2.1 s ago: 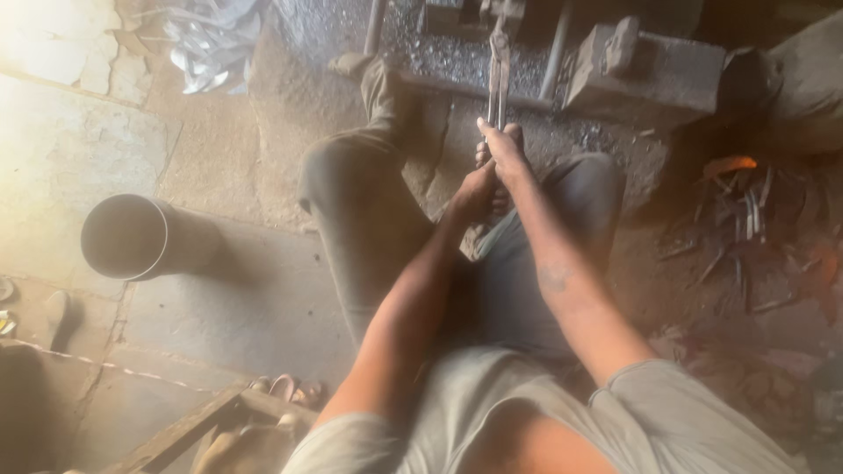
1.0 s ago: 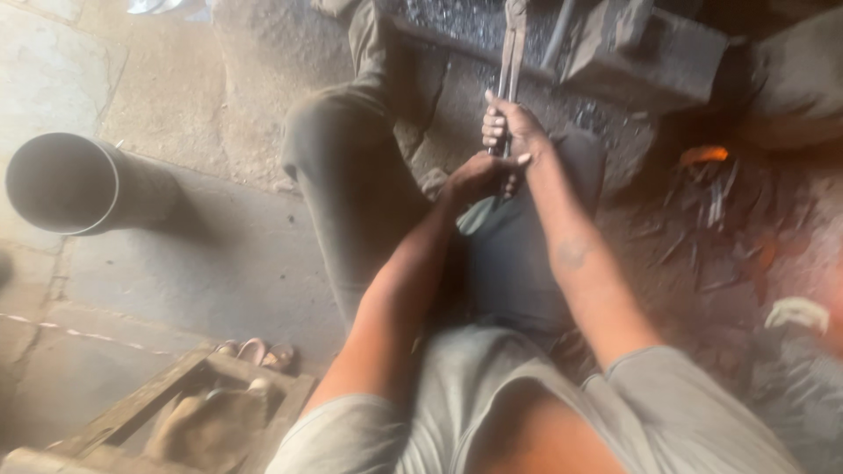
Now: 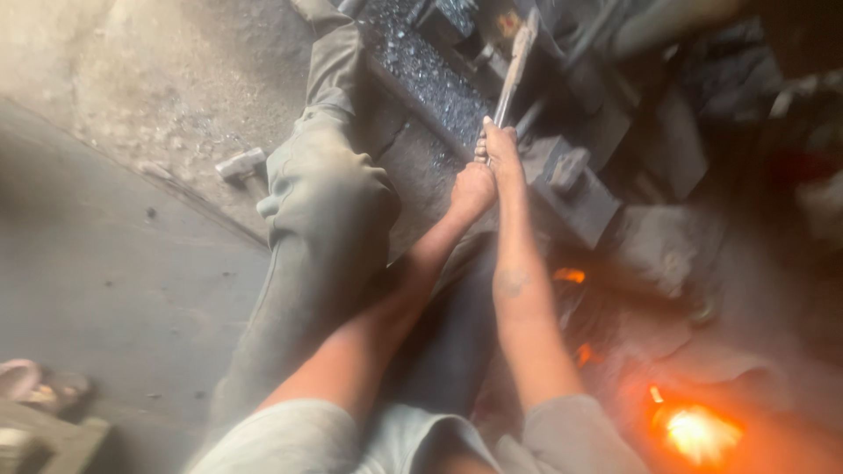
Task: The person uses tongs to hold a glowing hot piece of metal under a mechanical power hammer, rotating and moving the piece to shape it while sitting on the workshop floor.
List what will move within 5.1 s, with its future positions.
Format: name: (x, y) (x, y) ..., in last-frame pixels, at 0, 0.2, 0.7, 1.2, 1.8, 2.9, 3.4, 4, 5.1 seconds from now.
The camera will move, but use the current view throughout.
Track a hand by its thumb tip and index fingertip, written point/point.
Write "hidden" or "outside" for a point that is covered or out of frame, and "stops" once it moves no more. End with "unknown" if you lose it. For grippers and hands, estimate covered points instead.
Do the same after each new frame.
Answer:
long metal tongs: (506, 99) (505, 96) (499, 95) (484, 129) (471, 144) (465, 156) (431, 148) (425, 36) (542, 279)
curved sickle blade with glowing tang: (537, 29) (534, 27) (524, 17) (511, 46) (497, 58) (527, 83) (450, 2) hidden hidden
left hand: (490, 168)/(481, 176) (490, 162)/(485, 170) (487, 165)/(478, 177) (480, 207)/(466, 214) (468, 223)/(452, 224) (417, 237)/(403, 231) (425, 262)/(416, 264) (449, 283)/(430, 282) (483, 292)/(455, 278)
right hand: (485, 116)/(485, 133) (485, 111)/(486, 126) (478, 118)/(479, 132) (461, 154)/(461, 167) (447, 168)/(448, 181) (440, 177)/(443, 196) (416, 174)/(424, 199) (436, 71)/(431, 75) (536, 290)/(530, 289)

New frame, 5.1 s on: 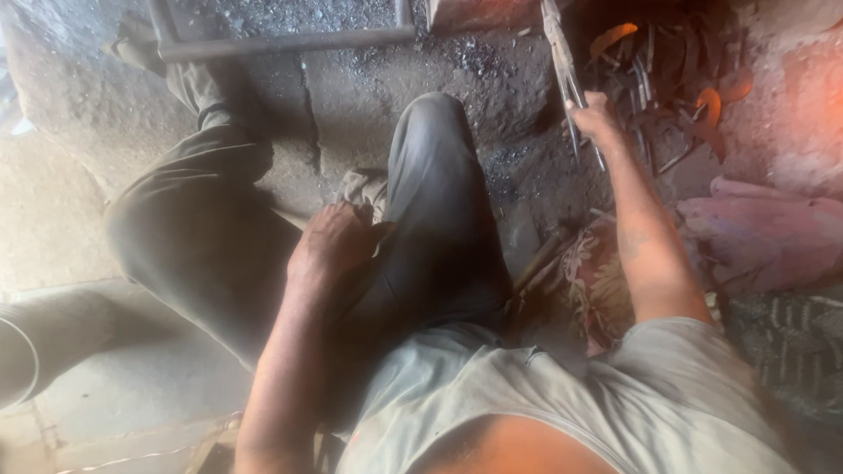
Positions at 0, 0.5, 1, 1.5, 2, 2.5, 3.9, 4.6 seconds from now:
long metal tongs: (569, 82) (565, 83) (539, 105) (526, 89) outside outside outside outside
left hand: (392, 222)/(367, 226) (398, 228)/(374, 223) (399, 229)/(375, 222) (397, 229)/(372, 226) (458, 71)/(456, 41) (382, 23)/(391, 45) (362, 38)/(390, 53) (337, 23)/(356, 53)
right hand: (569, 101)/(565, 105) (562, 107)/(561, 107) (535, 119)/(546, 128) (517, 112)/(521, 121) (445, 8)/(469, 21) outside/(344, 10) (333, 2)/(343, 15) (305, 3)/(312, 6)

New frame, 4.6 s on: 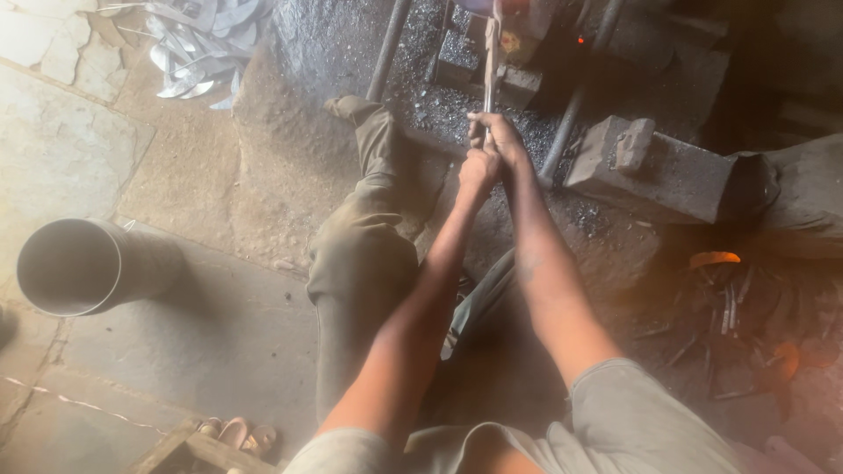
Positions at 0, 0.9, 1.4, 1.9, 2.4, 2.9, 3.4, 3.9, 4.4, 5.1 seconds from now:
long metal tongs: (490, 95) (491, 103) (492, 110) (486, 119) (485, 128) (495, 145) (493, 138) (487, 111) (484, 108) (490, 130)
curved sickle blade with glowing tang: (506, 5) (516, 23) (517, 32) (518, 44) (517, 54) (524, 49) (513, 38) (524, 40) (519, 39) (513, 41)
left hand: (485, 139)/(484, 162) (486, 160)/(475, 168) (490, 168)/(484, 181) (479, 178)/(473, 186) (477, 190)/(474, 197) (487, 197)/(490, 224) (482, 194)/(489, 223) (477, 174)/(472, 184) (469, 167)/(466, 174) (477, 192)/(481, 218)
right hand: (472, 117)/(475, 120) (495, 115)/(488, 138) (494, 120)/(486, 140) (486, 130)/(476, 141) (491, 136)/(479, 154) (484, 151)/(481, 173) (478, 150)/(482, 172) (489, 120)/(476, 136) (483, 121)/(474, 136) (474, 149)/(477, 171)

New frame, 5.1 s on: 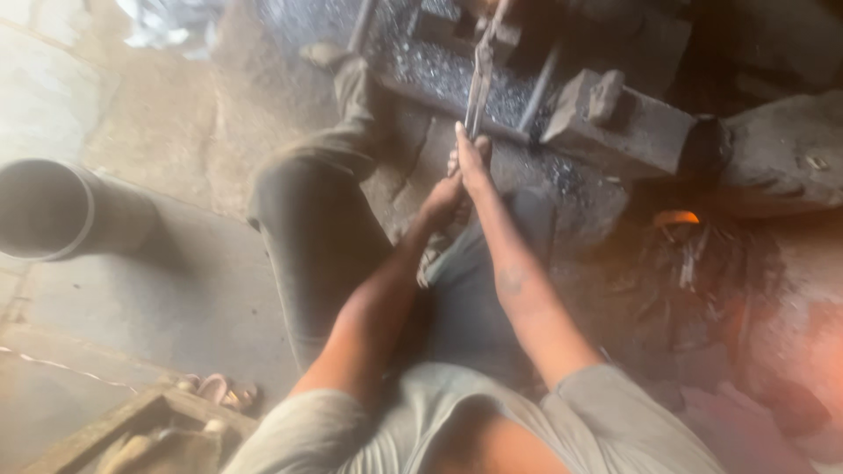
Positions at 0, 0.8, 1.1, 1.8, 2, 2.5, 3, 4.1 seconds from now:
curved sickle blade with glowing tang: (498, 16) (501, 21) (502, 27) (504, 34) (503, 31) (506, 32) (509, 34) (506, 25)
left hand: (461, 167)/(464, 193) (455, 144)/(450, 149) (452, 152)/(449, 165) (456, 152)/(449, 168) (456, 151)/(450, 162) (470, 165)/(471, 193) (455, 158)/(450, 162) (452, 157)/(450, 163)
right hand: (459, 124)/(461, 147) (466, 97)/(459, 113) (460, 108)/(454, 127) (465, 110)/(453, 121) (468, 112)/(450, 116) (462, 130)/(468, 145) (472, 115)/(458, 126) (460, 110)/(456, 124)

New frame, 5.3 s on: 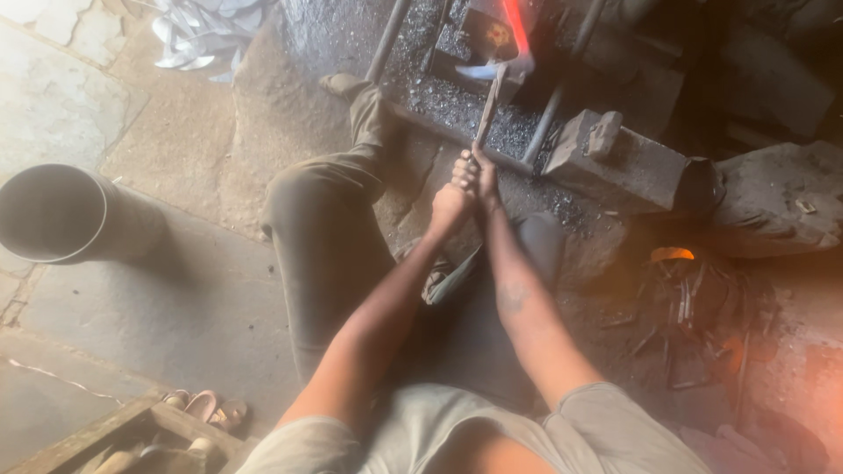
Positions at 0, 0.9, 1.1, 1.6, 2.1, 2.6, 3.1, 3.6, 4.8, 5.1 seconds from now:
long metal tongs: (482, 132) (479, 126) (477, 136) (485, 138) (478, 144) (485, 154) (480, 139) (487, 141) (490, 146) (488, 134)
left hand: (470, 187)/(468, 199) (464, 182)/(463, 188) (467, 193)/(464, 205) (471, 188)/(472, 206) (469, 197)/(466, 209) (476, 199)/(473, 221) (466, 195)/(463, 203) (474, 192)/(469, 215) (478, 196)/(474, 220) (473, 189)/(470, 199)
right hand: (474, 144)/(466, 156) (475, 136)/(471, 150) (469, 147)/(466, 161) (467, 151)/(470, 162) (471, 153)/(467, 166) (467, 169)/(469, 179) (475, 150)/(472, 164) (466, 159)/(471, 170) (468, 165)/(472, 173) (480, 145)/(470, 153)

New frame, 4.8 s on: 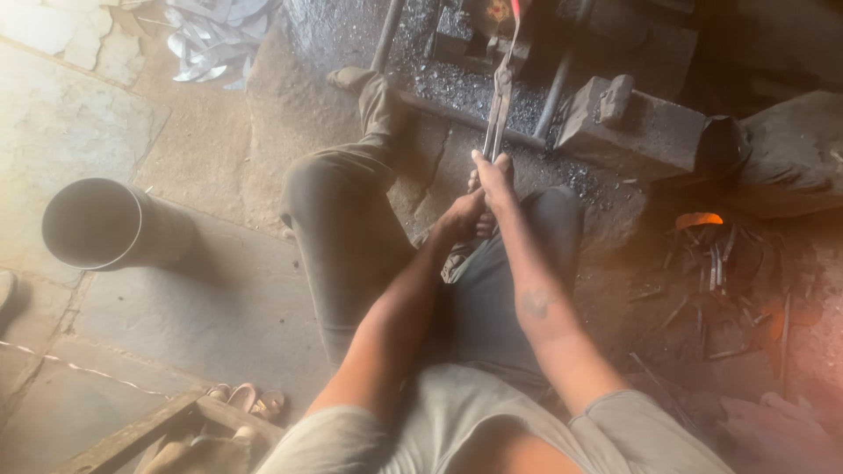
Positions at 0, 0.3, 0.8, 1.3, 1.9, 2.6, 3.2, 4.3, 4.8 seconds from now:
long metal tongs: (495, 129) (493, 117) (503, 116) (495, 127) (517, 111) (494, 115) (503, 120) (502, 118) (493, 114)
curved sickle blade with glowing tang: (514, 37) (527, 49) (523, 25) (533, 52) (538, 33) (528, 52) (522, 41) (515, 47) (522, 55)
left hand: (488, 181)/(485, 205) (483, 174)/(481, 185) (492, 170)/(491, 192) (485, 177)/(484, 193) (502, 170)/(499, 189) (481, 171)/(478, 178) (495, 170)/(491, 195) (493, 168)/(489, 194) (482, 175)/(477, 183)
right hand: (475, 151)/(480, 158) (486, 129)/(477, 139) (481, 138)/(485, 146) (481, 136)/(479, 148) (493, 132)/(497, 145) (489, 129)/(478, 136) (483, 140)/(489, 151) (482, 138)/(487, 148) (487, 128)/(479, 141)

